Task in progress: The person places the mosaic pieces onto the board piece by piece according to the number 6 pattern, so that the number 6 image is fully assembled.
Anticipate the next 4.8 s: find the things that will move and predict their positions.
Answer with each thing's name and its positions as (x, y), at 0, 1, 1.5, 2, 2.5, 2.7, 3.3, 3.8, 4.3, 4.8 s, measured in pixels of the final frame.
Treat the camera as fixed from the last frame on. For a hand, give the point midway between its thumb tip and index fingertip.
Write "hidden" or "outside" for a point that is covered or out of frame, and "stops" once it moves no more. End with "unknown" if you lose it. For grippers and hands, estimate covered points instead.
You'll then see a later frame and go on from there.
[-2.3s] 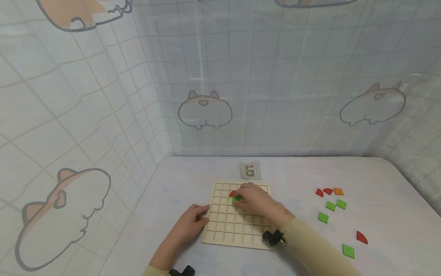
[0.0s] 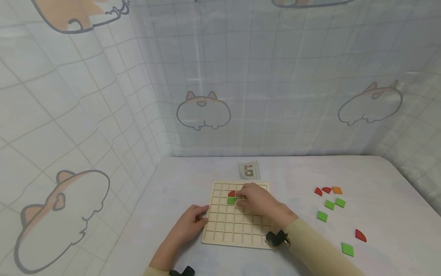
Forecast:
orange square tile: (337, 190) (337, 190) (337, 190) (337, 190) (337, 190) (337, 189) (338, 189) (337, 189) (336, 187) (316, 184)
right hand: (231, 203) (273, 194) (295, 193) (314, 192) (327, 193) (331, 193) (333, 195) (334, 195) (331, 192) (312, 188)

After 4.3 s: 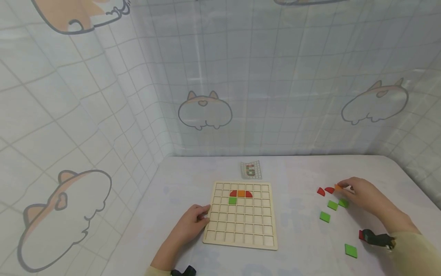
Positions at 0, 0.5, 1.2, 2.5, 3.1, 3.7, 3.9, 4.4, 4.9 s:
orange square tile: (338, 188) (318, 185) (287, 190) (243, 202) (235, 205) (232, 207) stops
right hand: (334, 192) (314, 189) (282, 193) (237, 206) (228, 210) stops

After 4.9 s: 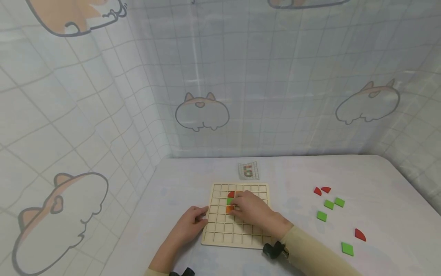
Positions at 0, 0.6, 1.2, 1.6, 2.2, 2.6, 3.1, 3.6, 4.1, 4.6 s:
green square tile: (322, 216) (322, 216) (322, 216) (322, 216) (322, 216) (322, 216) (322, 216) (322, 216) (322, 216) (312, 214)
right hand: (225, 213) (240, 208) (257, 206) (275, 206) (297, 209) (309, 214) (315, 217) (316, 220) (315, 220) (306, 218)

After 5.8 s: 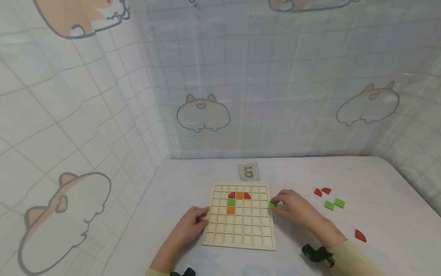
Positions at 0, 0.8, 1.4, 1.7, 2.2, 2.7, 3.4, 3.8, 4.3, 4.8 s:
green square tile: (273, 205) (253, 202) (242, 206) (240, 209) stops
right hand: (267, 210) (246, 207) (235, 211) (233, 213) (232, 214) (231, 214) (239, 211) (247, 209) (261, 202) (284, 196)

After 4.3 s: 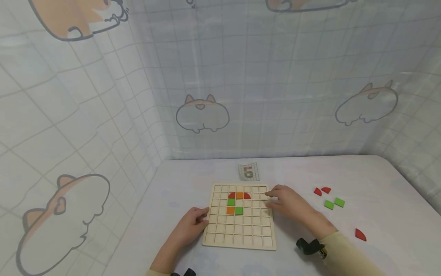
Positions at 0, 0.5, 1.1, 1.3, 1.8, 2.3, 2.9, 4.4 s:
red quarter-circle tile: (318, 192) (318, 192) (318, 192) (318, 192) (317, 190) (316, 190) (312, 189) (266, 198)
right hand: (261, 202) (283, 196) (304, 191) (309, 191) (311, 195) (310, 196) (306, 195) (258, 203)

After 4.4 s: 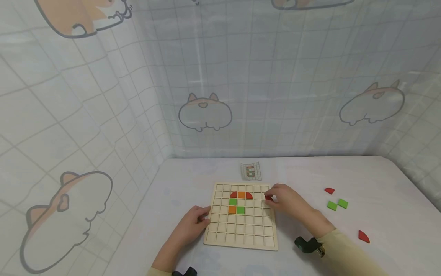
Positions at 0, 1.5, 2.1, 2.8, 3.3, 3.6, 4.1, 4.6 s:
red quarter-circle tile: (269, 198) (249, 207) (249, 209) stops
right hand: (260, 202) (240, 214) (238, 215) (245, 210) (265, 212) (278, 215) (296, 224) (316, 230)

